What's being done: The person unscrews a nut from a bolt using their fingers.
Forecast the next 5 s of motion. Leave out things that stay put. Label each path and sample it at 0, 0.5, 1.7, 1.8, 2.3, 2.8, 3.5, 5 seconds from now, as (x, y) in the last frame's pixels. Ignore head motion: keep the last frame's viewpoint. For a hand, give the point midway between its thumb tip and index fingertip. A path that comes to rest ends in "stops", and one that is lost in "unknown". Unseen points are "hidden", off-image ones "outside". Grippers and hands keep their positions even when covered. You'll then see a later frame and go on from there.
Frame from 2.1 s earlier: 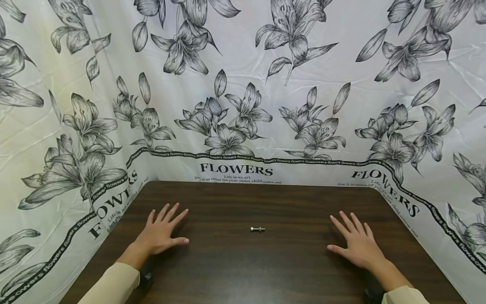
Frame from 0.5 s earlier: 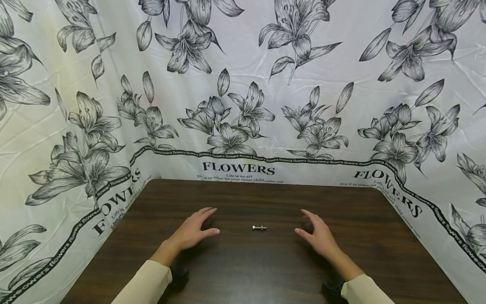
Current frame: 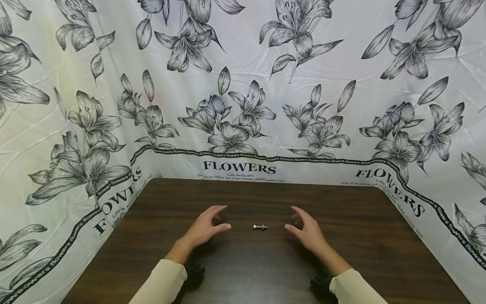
silver metal bolt: (259, 227) (259, 227) (259, 227) (259, 227) (259, 227) (260, 226) (263, 219) (267, 213)
small silver nut: (264, 227) (264, 227) (264, 227) (264, 227) (264, 227) (264, 226) (267, 219) (271, 213)
left hand: (223, 217) (229, 216) (250, 223) (250, 224) (251, 227) (252, 227) (254, 221) (258, 214)
right hand: (283, 218) (276, 218) (262, 222) (261, 223) (260, 228) (261, 228) (264, 221) (268, 214)

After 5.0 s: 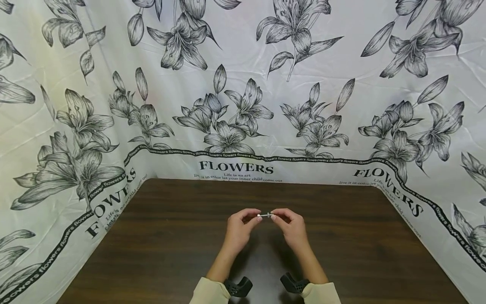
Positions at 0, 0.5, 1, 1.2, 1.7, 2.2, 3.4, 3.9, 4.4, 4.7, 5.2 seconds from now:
right hand: (266, 216) (265, 218) (264, 224) (263, 225) (261, 224) (259, 222) (260, 225) (259, 223) stops

